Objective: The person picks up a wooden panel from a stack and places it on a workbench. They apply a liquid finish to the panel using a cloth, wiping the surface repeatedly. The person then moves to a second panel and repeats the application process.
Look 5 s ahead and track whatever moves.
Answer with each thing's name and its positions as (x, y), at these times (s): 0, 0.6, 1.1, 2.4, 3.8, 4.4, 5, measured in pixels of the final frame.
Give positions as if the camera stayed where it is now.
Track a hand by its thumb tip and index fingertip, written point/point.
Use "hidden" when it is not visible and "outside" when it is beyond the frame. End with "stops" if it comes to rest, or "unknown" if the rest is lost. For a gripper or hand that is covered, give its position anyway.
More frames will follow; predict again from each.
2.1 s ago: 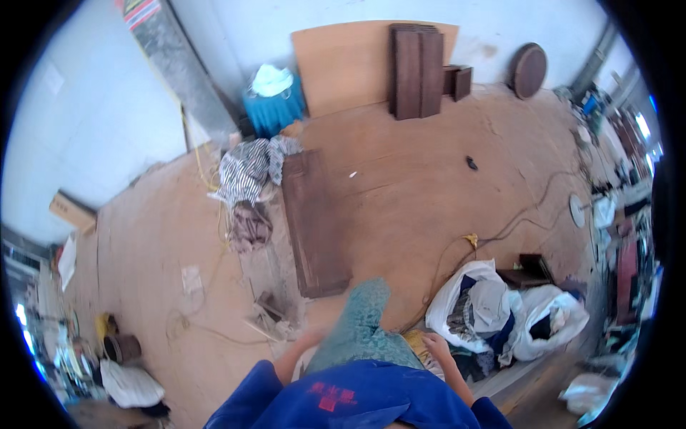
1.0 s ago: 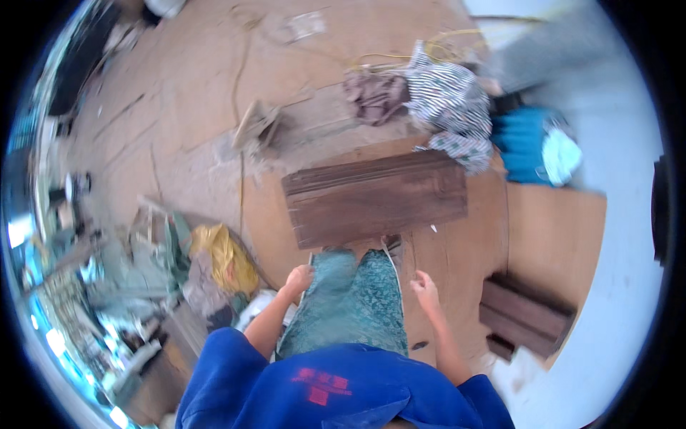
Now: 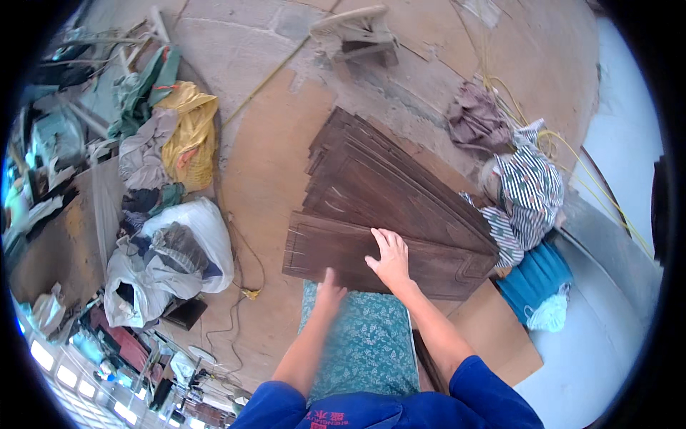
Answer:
bundle of dark brown wooden panels: (381, 257) (381, 264) (388, 233) (387, 247) (381, 231) (379, 236) (375, 237)
left hand: (334, 273)/(333, 271) (336, 287)/(334, 282) (350, 250)/(347, 247) (328, 259)/(343, 250) (333, 232)/(334, 228) (309, 245)/(333, 238) (318, 238)/(327, 228)
right hand: (367, 257)/(374, 232) (381, 257)/(391, 240) (411, 224)/(423, 206) (408, 243)/(426, 224) (429, 218)/(442, 207) (411, 220)/(418, 209) (435, 228)/(440, 230)

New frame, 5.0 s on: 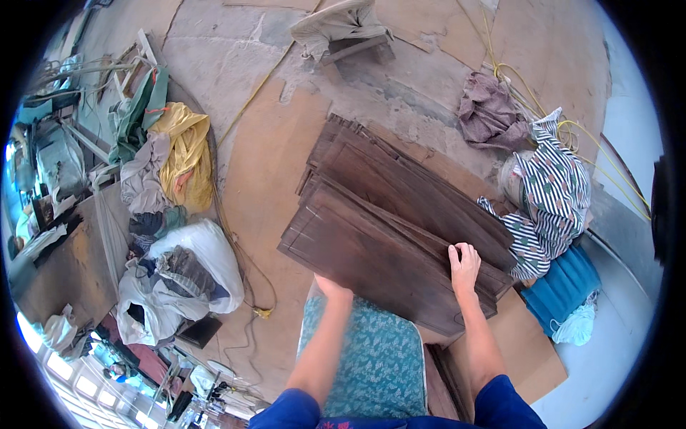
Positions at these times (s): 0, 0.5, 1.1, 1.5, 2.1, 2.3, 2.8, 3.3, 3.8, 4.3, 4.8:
bundle of dark brown wooden panels: (382, 260) (381, 282) (337, 333) (208, 248) outside hidden hidden hidden hidden hidden hidden
left hand: (319, 261)/(330, 249) (318, 282)/(329, 268) (261, 336)/(278, 320) (155, 263)/(177, 246) (67, 87)/(91, 69) unknown
right hand: (450, 248)/(456, 249) (444, 263)/(457, 266) (438, 327)/(461, 308) (326, 205)/(372, 204) unknown

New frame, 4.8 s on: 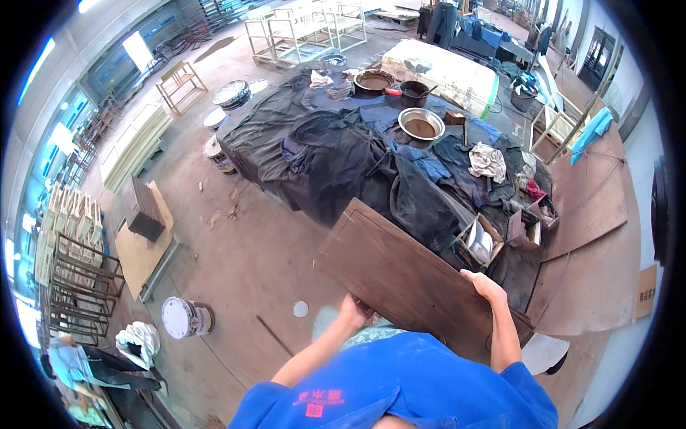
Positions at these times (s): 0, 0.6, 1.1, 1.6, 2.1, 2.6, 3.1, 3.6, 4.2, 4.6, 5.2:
bundle of dark brown wooden panels: (418, 286) (391, 224) (369, 198) (364, 182) (358, 186) stops
left hand: (356, 285)/(369, 286) (339, 205)/(350, 207) (308, 172)/(330, 181) (315, 173)/(320, 184) (317, 153)/(319, 154) (339, 157)/(339, 154) (339, 158)/(340, 155) (339, 158)/(340, 155) (339, 157)/(339, 154) (339, 157)/(338, 154) (331, 157)/(333, 156)
right hand: (464, 271)/(467, 278) (431, 219)/(433, 233) (401, 177)/(404, 193) (378, 152)/(387, 145) (349, 152)/(361, 138) (353, 154)/(363, 143) (353, 153)/(362, 142) (354, 152)/(363, 141) (354, 151)/(362, 140) (353, 152)/(362, 141) (342, 148)/(352, 136)

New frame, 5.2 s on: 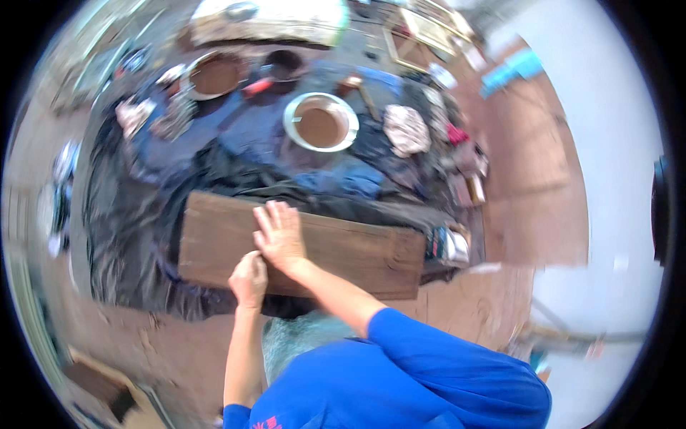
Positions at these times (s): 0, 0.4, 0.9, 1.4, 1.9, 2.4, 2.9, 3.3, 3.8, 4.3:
bunch of white sanding discs: (456, 246) (456, 246) (445, 244) (475, 256) (471, 268) (466, 270) (475, 259) (441, 253) (451, 249) (454, 248)
small metal scraper blade: hidden hidden hidden hidden hidden hidden hidden (422, 265) (425, 272) (257, 303)
left hand: (256, 259)/(256, 254) (283, 286)/(284, 279) (383, 284)/(387, 280) (395, 289)/(398, 286) (443, 251)/(444, 249) (417, 262)/(412, 262) (456, 245)/(454, 242) (421, 269)/(420, 267) (422, 278)/(421, 274) (262, 312)/(260, 311)
right hand: (258, 235)/(260, 209) (384, 253)/(385, 242) (439, 254)/(456, 238) (479, 258)/(477, 258) (478, 267)/(471, 269) (470, 270)/(467, 266) (476, 263)/(477, 257) (436, 262)/(444, 238) (446, 252)/(454, 229) (334, 265)/(325, 243)

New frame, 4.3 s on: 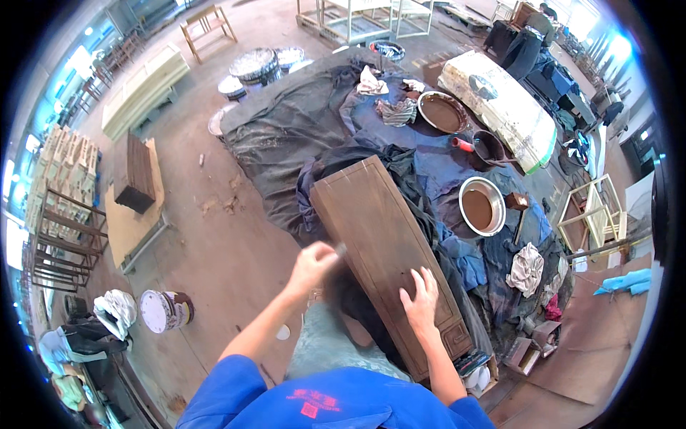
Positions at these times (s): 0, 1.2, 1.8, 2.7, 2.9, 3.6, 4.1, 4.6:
small metal scraper blade: (340, 250) (333, 178) (337, 176) (340, 176) hidden hidden hidden (328, 180)
left hand: (336, 257)/(334, 257) (333, 180)/(329, 180) (336, 179)/(333, 179) (339, 179)/(335, 178) (331, 173)/(328, 172) (346, 177)/(341, 175) (332, 169)/(329, 169) (324, 184)/(322, 183)
right hand: (403, 292)/(415, 271) (375, 232)/(388, 215) unknown

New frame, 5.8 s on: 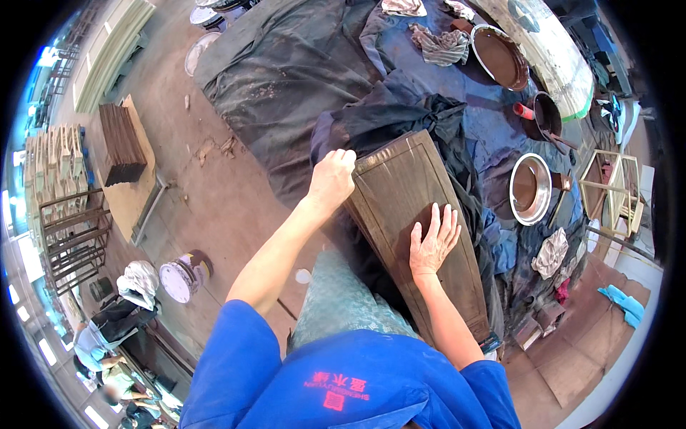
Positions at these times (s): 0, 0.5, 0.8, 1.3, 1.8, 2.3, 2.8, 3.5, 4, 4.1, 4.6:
left hand: (347, 166)/(345, 164) (343, 165)/(339, 164) (343, 164)/(339, 162) (349, 169)/(347, 167) (345, 162)/(342, 161) (351, 156)/(346, 155) (385, 144)/(389, 139) (390, 138)/(390, 134) (379, 144)/(374, 142) (387, 151)/(384, 147) (380, 139)/(376, 139)

